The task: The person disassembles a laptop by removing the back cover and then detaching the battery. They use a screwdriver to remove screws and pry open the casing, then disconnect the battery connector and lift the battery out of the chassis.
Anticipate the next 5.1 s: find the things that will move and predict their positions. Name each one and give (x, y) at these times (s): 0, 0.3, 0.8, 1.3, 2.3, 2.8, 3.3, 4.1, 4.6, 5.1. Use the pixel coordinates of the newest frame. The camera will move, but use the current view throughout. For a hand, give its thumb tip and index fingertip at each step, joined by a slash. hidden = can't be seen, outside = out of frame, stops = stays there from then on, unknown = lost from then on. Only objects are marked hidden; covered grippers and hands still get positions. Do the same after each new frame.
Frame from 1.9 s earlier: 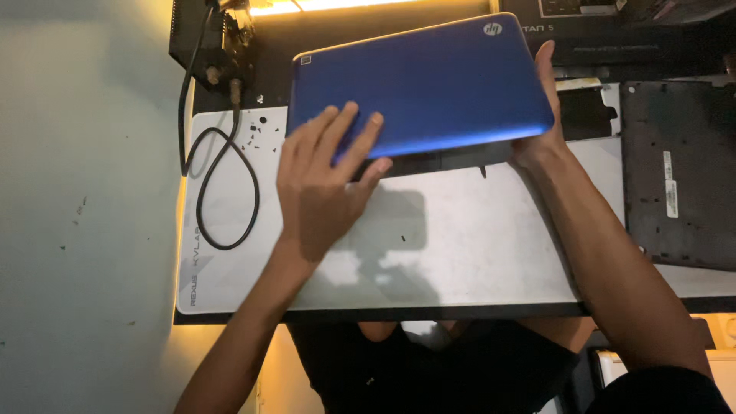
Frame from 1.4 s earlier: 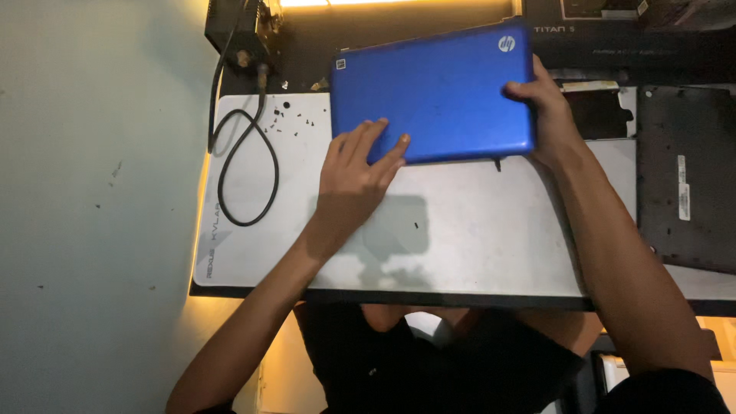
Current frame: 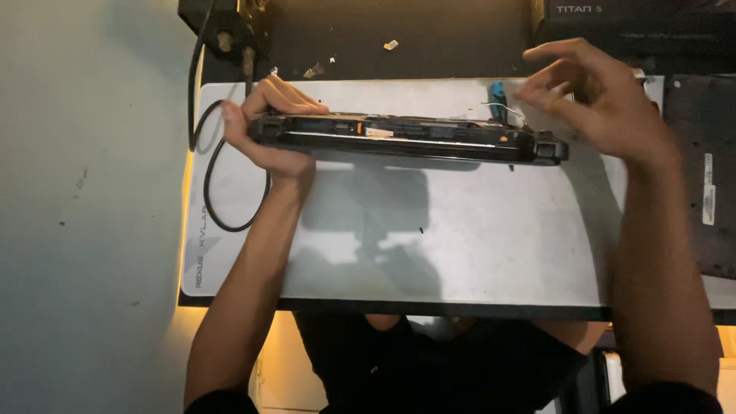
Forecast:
small blue and black HP laptop: (407, 138) (409, 144) (446, 153) (443, 146) (433, 143) stops
blue-capped screwdriver: (499, 106) (509, 101) (543, 115) (545, 95) (549, 84) (462, 124) (516, 114) (617, 60) (615, 41) (517, 129)
flat black battery with glossy printed film: (620, 106) (620, 106) (620, 106) (620, 106) (620, 106) (620, 106) (620, 106) (573, 97) (541, 91) (471, 101)
left hand: (225, 104)/(301, 120) (239, 108)/(306, 116) (306, 129)/(356, 109) (373, 124)/(360, 62) (256, 55)/(272, 48) (319, 89)/(322, 94) (365, 102)/(365, 113) (411, 207)/(419, 110) (401, 169)/(400, 117) (433, 92)/(437, 93)
right hand: (526, 98)/(526, 58) (502, 109)/(514, 90) (503, 114)/(528, 115) (508, 97)/(534, 95) (520, 71)/(541, 69) (474, 125)/(461, 102) (508, 91)/(525, 100) (609, 79)/(624, 70) (587, 59)/(602, 49) (531, 89)/(527, 91)

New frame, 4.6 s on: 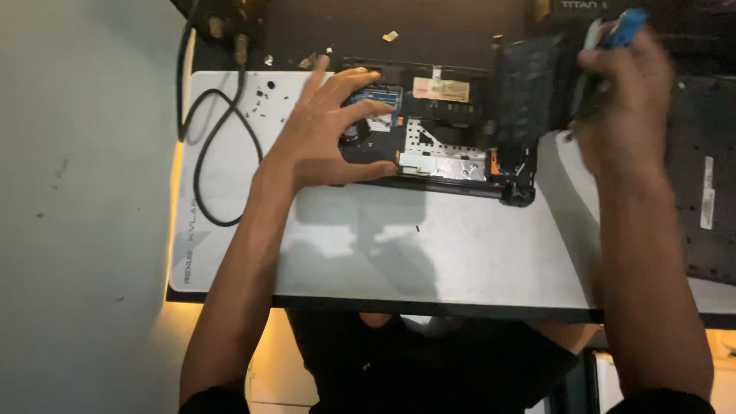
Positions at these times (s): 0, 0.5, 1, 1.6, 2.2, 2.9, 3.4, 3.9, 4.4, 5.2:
blue-capped screwdriver: (615, 40) (513, 129) (549, 117) (573, 130) (555, 175) (535, 172) (539, 167) (527, 176) (583, 68) (512, 128)
flat black battery with glossy printed film: (538, 90) (466, 99) (463, 114) (473, 112) (462, 145) (452, 147) (453, 143) (442, 149) (441, 146) (448, 143)
left hand: (394, 168)/(394, 114) (428, 89)/(431, 90) (450, 64)/(471, 59) (422, 107)/(424, 107) (420, 130)/(415, 113) (424, 146)/(425, 114) (421, 121)/(415, 104) (434, 183)/(434, 166) (437, 180)/(430, 174) (438, 159)/(428, 177)
right hand: (586, 58)/(601, 47) (528, 88)/(525, 90) (493, 136)/(522, 82) (521, 127)/(515, 114) (499, 170)/(494, 164) (488, 162)/(477, 161) (496, 154)/(485, 152) (479, 172)/(471, 170) (528, 46)/(523, 54) (467, 129)/(473, 119)

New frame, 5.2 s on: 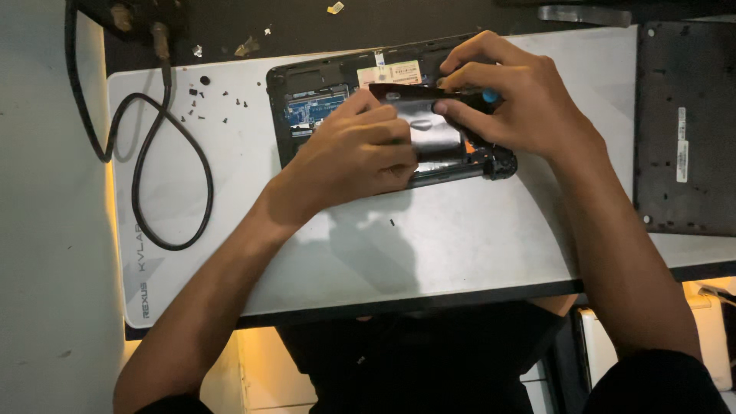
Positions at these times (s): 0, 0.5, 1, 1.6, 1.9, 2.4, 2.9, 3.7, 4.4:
blue-capped screwdriver: (489, 99) (485, 102) (486, 103) (492, 93) (519, 82) (523, 84) (516, 102) (527, 90) (510, 125)
left hand: (411, 143)/(402, 165) (410, 143)/(406, 163) (426, 150)/(406, 165) (383, 95)/(346, 118) (391, 106)/(362, 121) (383, 105)/(375, 109) (383, 101)/(375, 108) (387, 100)/(375, 109) (393, 98)/(382, 104)
right hand: (440, 104)/(445, 93) (441, 102)/(438, 99) (441, 99)/(439, 100) (447, 94)/(442, 91) (469, 72)/(452, 64) (469, 86)/(462, 83) (477, 99)/(457, 93) (501, 86)/(471, 76) (464, 164)/(481, 156)

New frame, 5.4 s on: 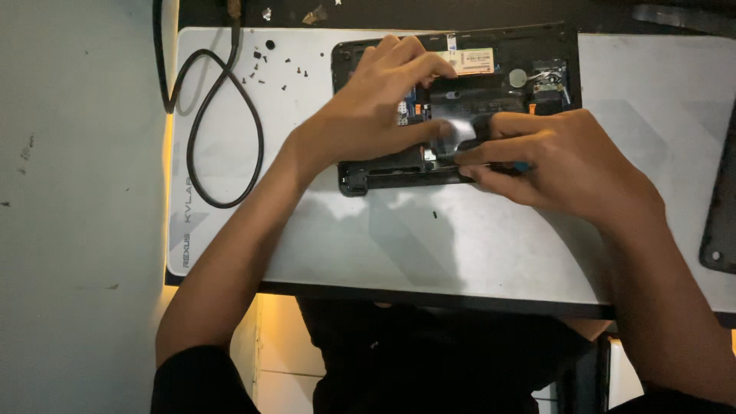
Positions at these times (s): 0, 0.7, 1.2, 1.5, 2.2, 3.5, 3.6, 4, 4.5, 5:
blue-capped screwdriver: (517, 167) (504, 171) (526, 155) (539, 145) (570, 122) (637, 105) (625, 109) (622, 115) (621, 122) (601, 127)
flat black battery with glossy printed film: (477, 124) (482, 121) (481, 121) (488, 122) (498, 114) (504, 102) (498, 99) (497, 103) (499, 113) (489, 122)
left hand: (458, 131)/(454, 83) (439, 168)/(428, 169) (431, 158)/(424, 164) (444, 159)/(435, 153) (456, 137)/(444, 131) (453, 86)/(451, 94) (438, 67)/(451, 63) (450, 82)/(450, 84) (457, 84)/(461, 83) (445, 90)/(454, 87)
right hand: (474, 171)/(461, 164) (471, 165)/(457, 163) (483, 167)/(467, 157) (494, 166)/(477, 154) (516, 114)/(559, 145) (566, 100)/(571, 114) (553, 108)/(554, 118) (549, 114)/(567, 135) (555, 132)/(557, 149) (535, 137)/(549, 164)

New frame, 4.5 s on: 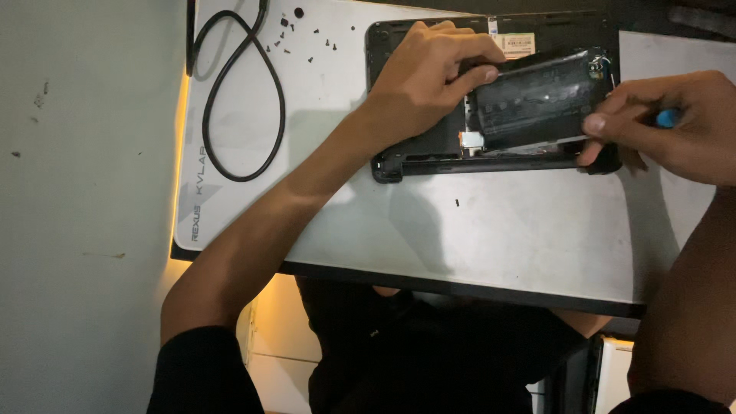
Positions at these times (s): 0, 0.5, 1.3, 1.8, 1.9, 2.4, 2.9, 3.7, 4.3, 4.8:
blue-capped screwdriver: (658, 121) (637, 125) (626, 126) (628, 131) (627, 132) (635, 130) (636, 132) (659, 133) (642, 135) (632, 133)
flat black battery with glossy printed film: (535, 103) (523, 112) (517, 109) (520, 112) (519, 111) (531, 112) (523, 110) stops
left hand: (499, 69)/(501, 69) (481, 76)/(491, 74) (482, 63)/(484, 71) (487, 65)/(493, 70) (486, 69)/(493, 69) (506, 65)/(522, 60) (489, 62)/(496, 65) (483, 83)/(498, 69) (484, 74)/(502, 68) (487, 65)/(505, 60)
right hand: (588, 127)/(586, 145) (568, 131)/(577, 159) (560, 135)/(574, 160) (561, 153)/(569, 157) (561, 149)/(569, 161) (568, 156)/(570, 164) (564, 146)/(576, 160) (581, 161)/(576, 135) (579, 161)/(569, 160) (569, 175)/(570, 144)

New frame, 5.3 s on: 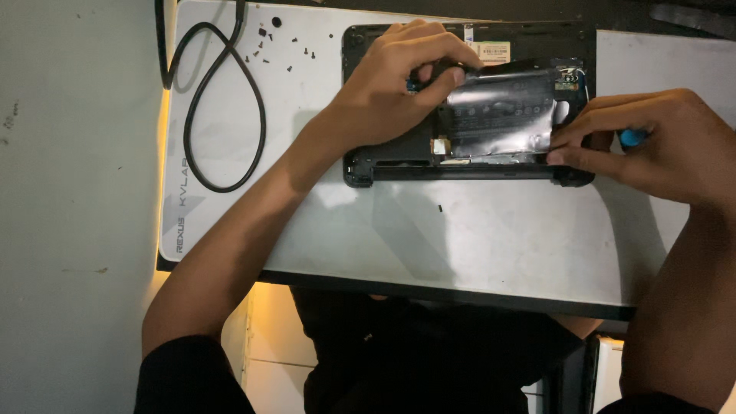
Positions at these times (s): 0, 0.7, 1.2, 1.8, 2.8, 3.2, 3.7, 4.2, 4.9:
blue-capped screwdriver: (627, 139) (630, 138) (631, 133) (632, 133) (638, 135) (641, 134) (605, 133) (597, 153) (592, 147)
flat black battery with glossy printed film: (501, 113) (508, 112) (510, 110) (499, 109) (497, 109) (500, 109) (493, 113) (490, 126) (489, 130)
left hand: (461, 70)/(476, 70) (464, 71)/(481, 67) (462, 71)/(479, 67) (455, 72)/(472, 69) (452, 70)/(466, 68) (458, 68)/(470, 64) (451, 75)/(464, 70) (448, 87)/(473, 75) (452, 85)/(475, 73)
right hand: (559, 168)/(547, 150) (565, 170)/(551, 147) (559, 160)/(553, 144) (560, 154)/(550, 141) (560, 153)/(555, 138) (564, 156)/(556, 138) (552, 164)/(541, 148) (548, 185)/(531, 176) (546, 175)/(529, 167)

